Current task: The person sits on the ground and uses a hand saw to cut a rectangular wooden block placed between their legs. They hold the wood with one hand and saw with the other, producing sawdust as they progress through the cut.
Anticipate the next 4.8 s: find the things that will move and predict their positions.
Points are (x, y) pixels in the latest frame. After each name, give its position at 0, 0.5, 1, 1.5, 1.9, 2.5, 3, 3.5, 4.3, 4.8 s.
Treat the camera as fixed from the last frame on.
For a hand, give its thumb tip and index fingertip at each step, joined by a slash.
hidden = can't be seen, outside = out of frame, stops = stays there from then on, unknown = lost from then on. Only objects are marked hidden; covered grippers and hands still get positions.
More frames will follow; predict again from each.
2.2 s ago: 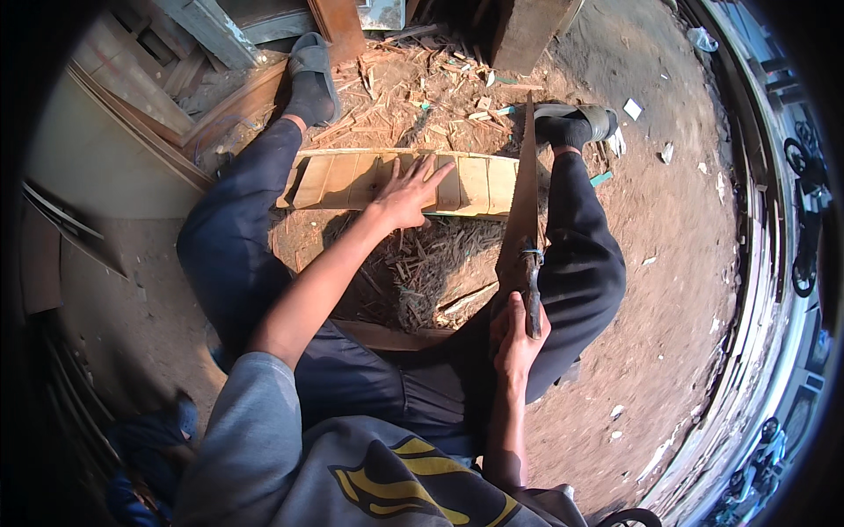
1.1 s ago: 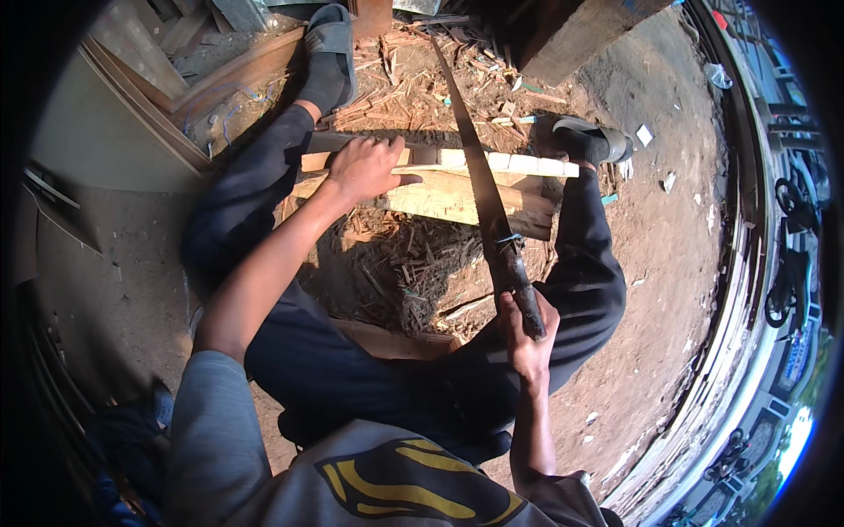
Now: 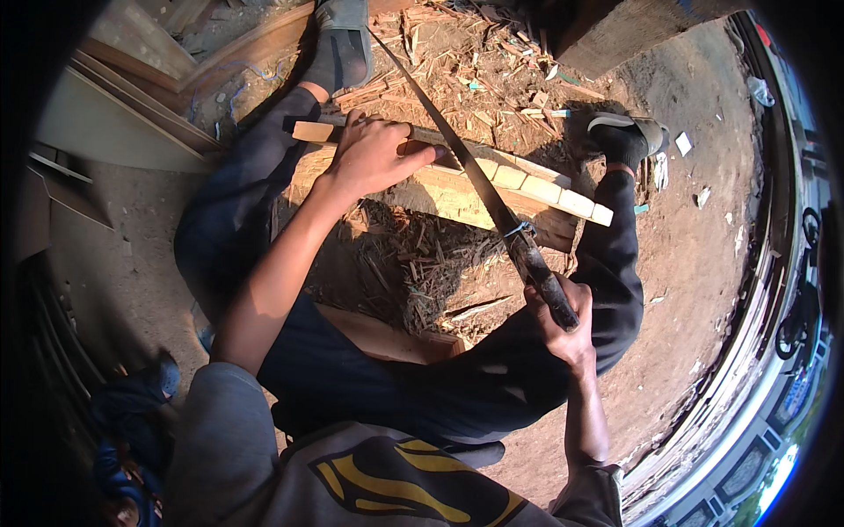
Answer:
hand saw: (496, 204) (495, 211) (500, 210) (577, 175) (553, 212) (545, 244) (472, 230) (477, 232) (456, 242) (481, 244)
curved wooden block with saw cuts: (462, 161) (457, 164) (459, 166) (433, 194) (432, 199) (462, 186) (450, 183) (451, 179) (432, 205) (432, 200)
left hand: (424, 160)/(399, 145) (416, 167)/(397, 147) (422, 162)/(403, 145) (395, 225)/(403, 194) (398, 237)/(412, 162) (419, 213)/(427, 151) (436, 197)/(427, 144) (397, 190)/(410, 163) (407, 199)/(420, 166) (397, 231)/(415, 186)
right hand: (529, 291)/(539, 303) (534, 299)/(539, 297) (552, 301)/(561, 298) (593, 308)/(574, 311) (566, 325)/(553, 339) (531, 352)/(523, 361) (471, 314)/(467, 324) (473, 324)/(468, 330) (449, 319)/(447, 328) (466, 332)/(463, 339)

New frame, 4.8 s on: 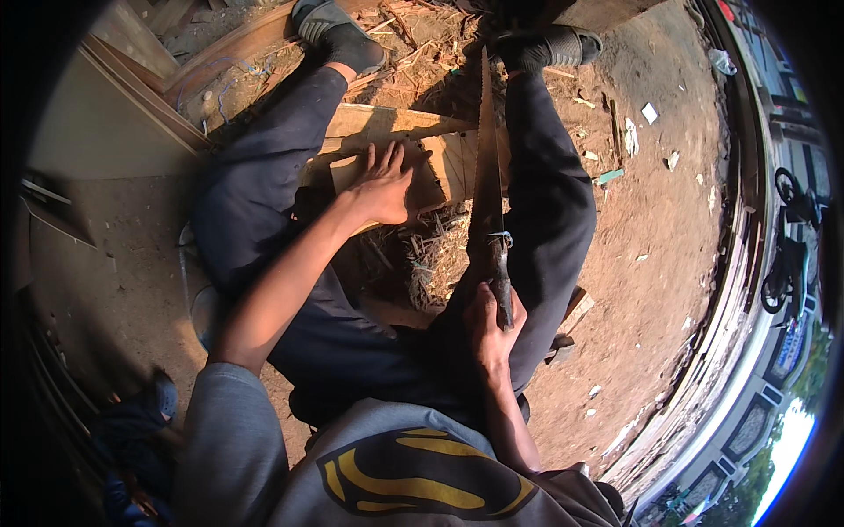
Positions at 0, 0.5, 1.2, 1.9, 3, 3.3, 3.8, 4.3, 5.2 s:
hand saw: (488, 200) (489, 203) (506, 205) (496, 203) (544, 249) (563, 383) (589, 300) (598, 308) (599, 335)
curved wooden block with saw cuts: (429, 174) (440, 158) (427, 173) (423, 152) (460, 147) (453, 145) (456, 145) (462, 136) (486, 116)
left hand: (399, 206)/(411, 163) (382, 182)/(396, 164) (370, 183)/(393, 159) (381, 177)/(384, 160) (410, 173)/(433, 122) (403, 177)/(420, 123) (407, 184)/(424, 121) (409, 177)/(423, 117) (428, 162)/(434, 99)
right hand: (484, 284)/(481, 293) (483, 286)/(481, 298) (496, 292)/(492, 307) (489, 288)/(488, 305) (550, 359)/(533, 369) (628, 479)/(616, 483) (648, 333)/(640, 341) (660, 353)/(651, 356) (669, 367)/(658, 372)

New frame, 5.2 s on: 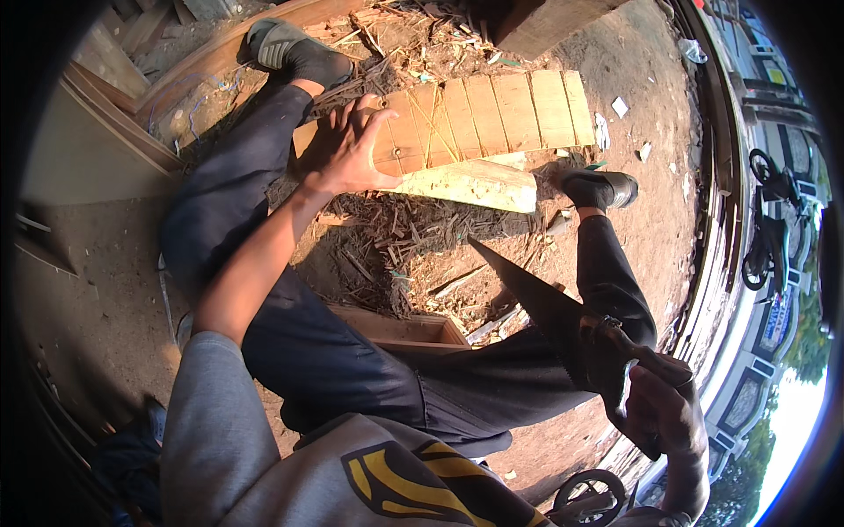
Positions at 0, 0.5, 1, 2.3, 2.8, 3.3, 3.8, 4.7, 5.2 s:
hand saw: (574, 332) (583, 332) (688, 340) (707, 272) (705, 285) (707, 277) (704, 261) (412, 184) (411, 188)
curved wooden block with saw cuts: (446, 124) (440, 124) (424, 145) (410, 161) (412, 157) (410, 156) (422, 141) (381, 146) (381, 130)
left hand: (390, 174)/(393, 110) (385, 180)/(385, 115) (370, 190)/(377, 129) (338, 187)/(382, 162) (340, 177)/(384, 156) (355, 191)/(374, 131) (376, 176)/(388, 111) (355, 194)/(331, 150) (319, 175)/(327, 146)
right hand: (646, 356)/(635, 361) (636, 369)/(627, 357) (745, 424)/(733, 411) (765, 384)/(753, 398) (762, 391)/(746, 416) (762, 398)/(749, 414) (740, 405)/(716, 433) (436, 275)/(439, 290) (425, 275)/(430, 287)

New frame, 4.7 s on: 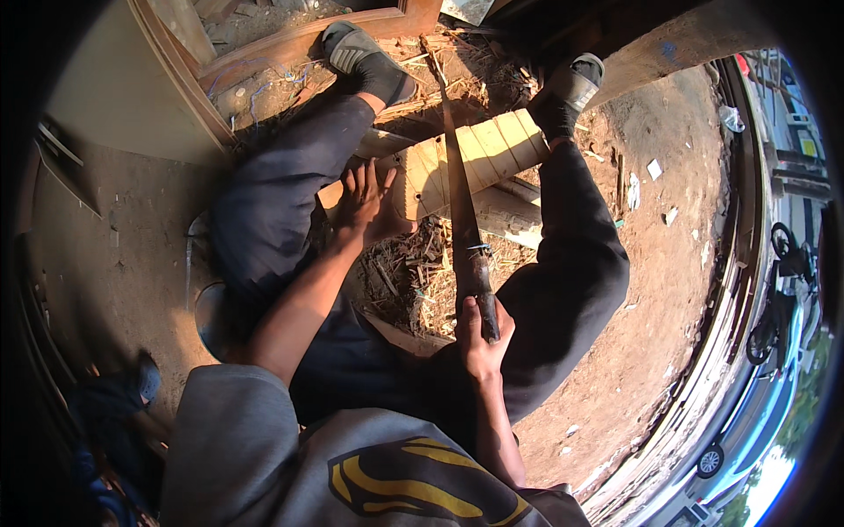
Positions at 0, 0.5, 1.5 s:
curved wooden block with saw cuts: (438, 171) (443, 158) (454, 184)
left hand: (404, 210)/(391, 164) (376, 185)/(390, 161) (420, 230)/(416, 172)

